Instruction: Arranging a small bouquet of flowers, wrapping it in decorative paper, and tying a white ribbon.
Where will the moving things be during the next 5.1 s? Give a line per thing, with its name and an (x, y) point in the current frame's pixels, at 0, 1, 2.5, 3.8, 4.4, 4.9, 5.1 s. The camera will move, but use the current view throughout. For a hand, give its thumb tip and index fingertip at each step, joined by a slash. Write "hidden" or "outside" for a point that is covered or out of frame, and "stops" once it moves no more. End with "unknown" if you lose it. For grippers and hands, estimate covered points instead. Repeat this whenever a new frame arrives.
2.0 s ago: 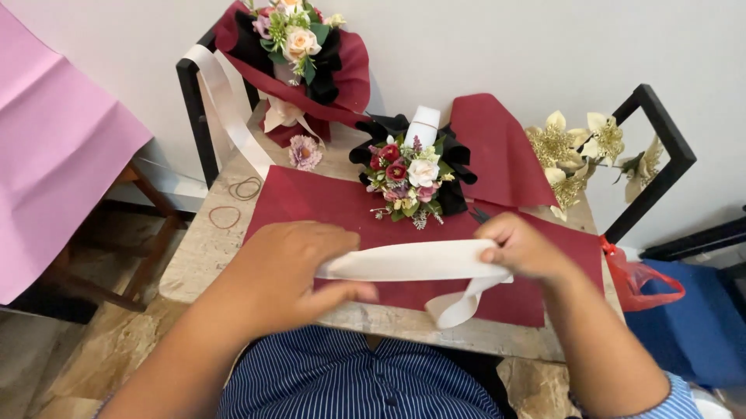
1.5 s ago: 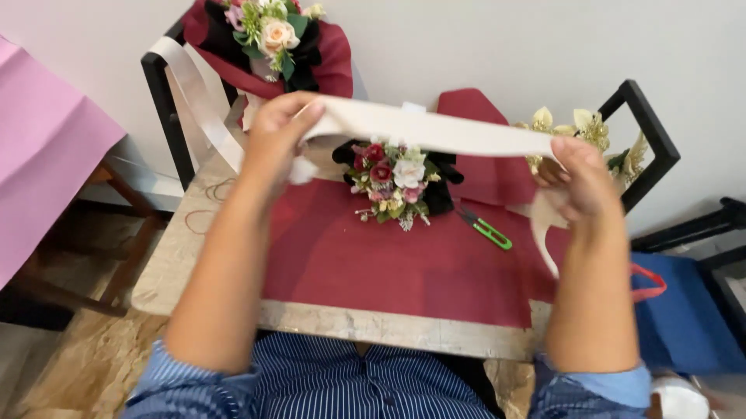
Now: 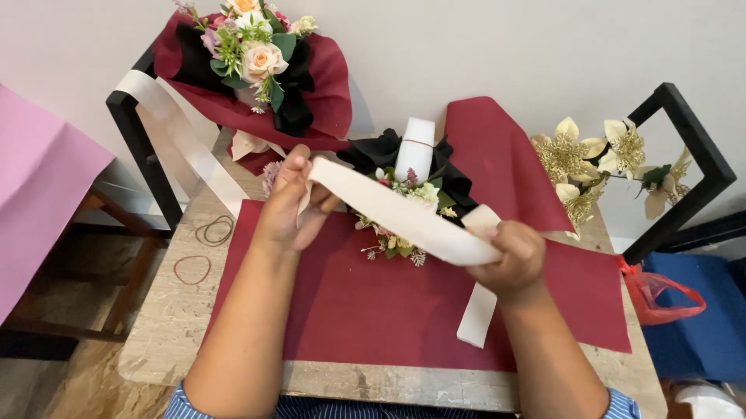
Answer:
cream white ribbon: (420, 226) (457, 169) (450, 163) (415, 142) (474, 312) (479, 315) (482, 317)
small bouquet in black paper with white foam base: (408, 186) (408, 186) (408, 186) (408, 196) (413, 197) (441, 180) (448, 177)
left hand: (315, 171)/(306, 164) (318, 154)/(331, 148) (317, 192)/(317, 183) (345, 210)/(352, 186) (363, 215)/(365, 202) (385, 198)/(389, 192) (391, 203)/(398, 188)
right hand: (469, 237)/(496, 238) (508, 183)/(502, 177) (489, 199)/(493, 195) (448, 232)/(465, 175) (449, 221)/(453, 207) (452, 217)/(466, 213) (451, 218)/(464, 209)

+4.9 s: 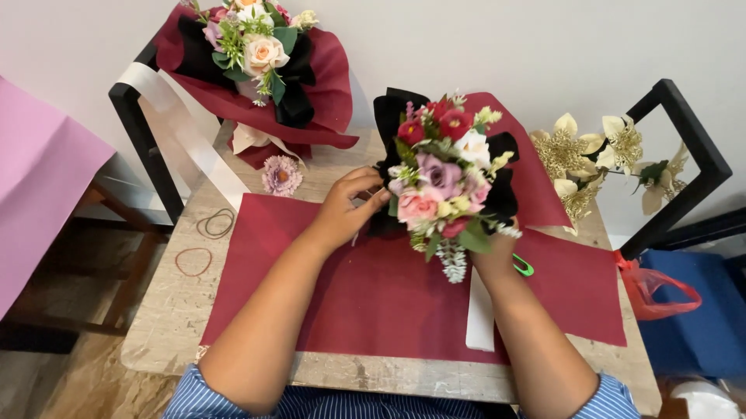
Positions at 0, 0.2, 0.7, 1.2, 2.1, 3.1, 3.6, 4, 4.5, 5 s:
cream white ribbon: (480, 308) (483, 310) (466, 303) (453, 281) (461, 285) (476, 254) (460, 241) (465, 236) (474, 237) (458, 220)
small bouquet in black paper with white foam base: (443, 175) (450, 171) (469, 176) (464, 176) (462, 178) (435, 200) stops
left hand: (387, 193)/(391, 187) (394, 198)/(400, 183) (409, 230)/(415, 199) (414, 213)/(434, 200) (324, 169)/(345, 164) (310, 171)/(316, 197) (339, 165)/(329, 130) (385, 183)/(376, 130) (470, 194)/(480, 156) (472, 226)/(483, 177)
right hand: (454, 212)/(467, 208) (453, 213)/(466, 203) (459, 216)/(465, 197) (458, 210)/(453, 189) (489, 195)/(477, 194) (521, 255)/(508, 228) (526, 225)/(504, 201) (503, 232)/(502, 210) (480, 232)/(477, 225) (463, 200)/(461, 193)

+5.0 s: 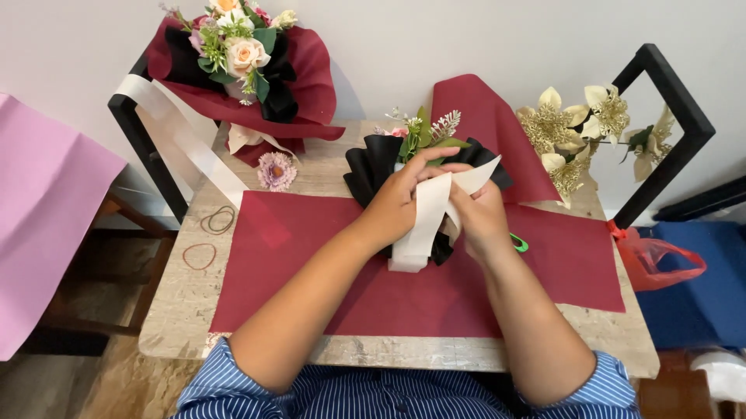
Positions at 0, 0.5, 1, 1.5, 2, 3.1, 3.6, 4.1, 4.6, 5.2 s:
small bouquet in black paper with white foam base: (417, 175) (417, 175) (417, 175) (417, 175) (417, 175) (413, 185) (416, 190) (414, 195) (422, 196) (429, 191)
left hand: (448, 198)/(455, 150) (421, 216)/(414, 222) (423, 224)/(425, 188) (399, 175)/(383, 181) (390, 223)/(380, 156) (424, 249)/(343, 201) (410, 265)/(346, 202) (419, 273)/(365, 231) (370, 235)/(380, 217) (377, 218)/(367, 208)
right hand: (444, 176)/(443, 170) (459, 175)/(463, 182) (450, 178)/(459, 197) (441, 191)/(449, 204) (479, 166)/(477, 184) (474, 183)/(472, 175) (484, 170)/(482, 160) (495, 170)/(492, 167) (494, 169)/(489, 165) (499, 173)/(493, 170)

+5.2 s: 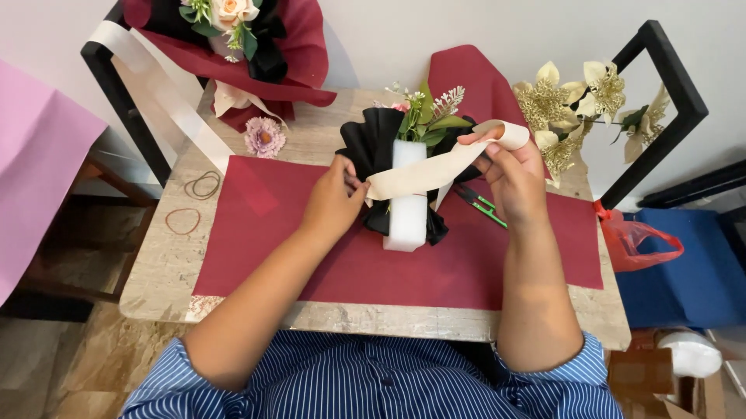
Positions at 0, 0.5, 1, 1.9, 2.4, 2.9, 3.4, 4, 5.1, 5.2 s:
cream white ribbon: (424, 175) (451, 166) (459, 159) (455, 168) (455, 171) (437, 150) (406, 177) (408, 191) stops
left hand: (365, 188)/(356, 178) (440, 197)/(458, 121) (428, 161)/(486, 117) (439, 156)/(463, 164) (445, 170)/(442, 174) (395, 150)/(386, 146) (315, 166)/(310, 159) (302, 205)/(302, 195) (378, 233)/(355, 204) (378, 251)/(360, 218)
right hand: (490, 144)/(485, 142) (492, 144)/(488, 138) (477, 149)/(475, 142) (461, 147)/(454, 152) (459, 157)/(446, 163) (471, 141)/(459, 148) (503, 175)/(496, 183) (513, 189)/(510, 194) (452, 203)/(446, 188) (447, 204)/(445, 191)

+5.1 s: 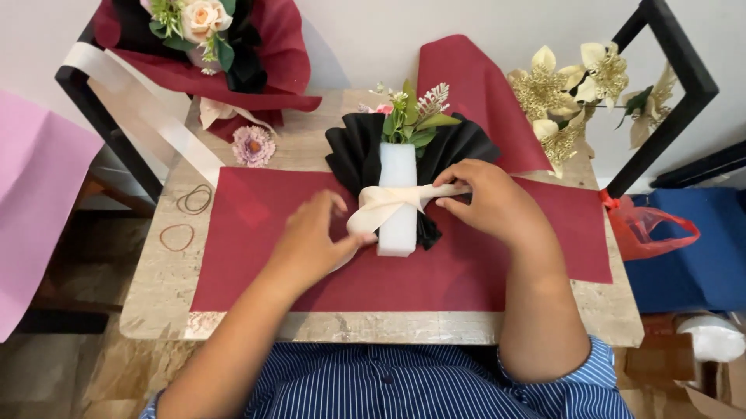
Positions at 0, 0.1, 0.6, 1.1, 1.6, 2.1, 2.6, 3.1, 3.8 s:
left hand: (369, 240)/(344, 211) (371, 259)/(350, 225) (355, 213)/(350, 216) (347, 179)/(350, 165) (325, 188)/(323, 201) (339, 195)/(348, 195) (342, 195)/(337, 206) (338, 201)/(332, 211) (355, 201)/(350, 201)
right hand: (445, 204)/(438, 189) (441, 205)/(438, 191) (436, 192)/(437, 196) (440, 196)/(449, 209) (453, 200)/(460, 211) (432, 202)/(437, 211) (447, 203)/(444, 211) (456, 205)/(456, 215) (427, 182)/(440, 200)

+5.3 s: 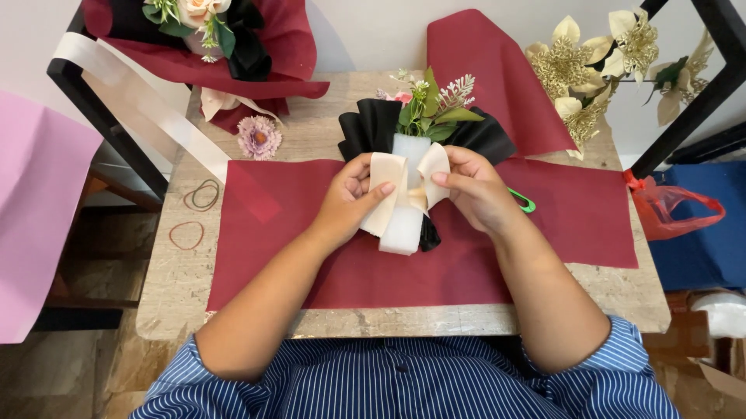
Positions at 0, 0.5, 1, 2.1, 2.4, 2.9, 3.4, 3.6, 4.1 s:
left hand: (391, 182)/(389, 160) (397, 184)/(390, 161) (397, 183)/(387, 163) (389, 182)/(396, 173) (400, 186)/(393, 177) (387, 175)/(392, 166) (399, 183)/(395, 161) (400, 184)/(398, 156) (414, 207)/(412, 178)
right hand: (433, 177)/(426, 161) (425, 181)/(419, 161) (423, 182)/(421, 152) (418, 191)/(408, 173) (410, 195)/(410, 167) (417, 178)/(419, 179) (420, 180)/(423, 178) (416, 186)/(418, 186) (405, 190)/(417, 159)

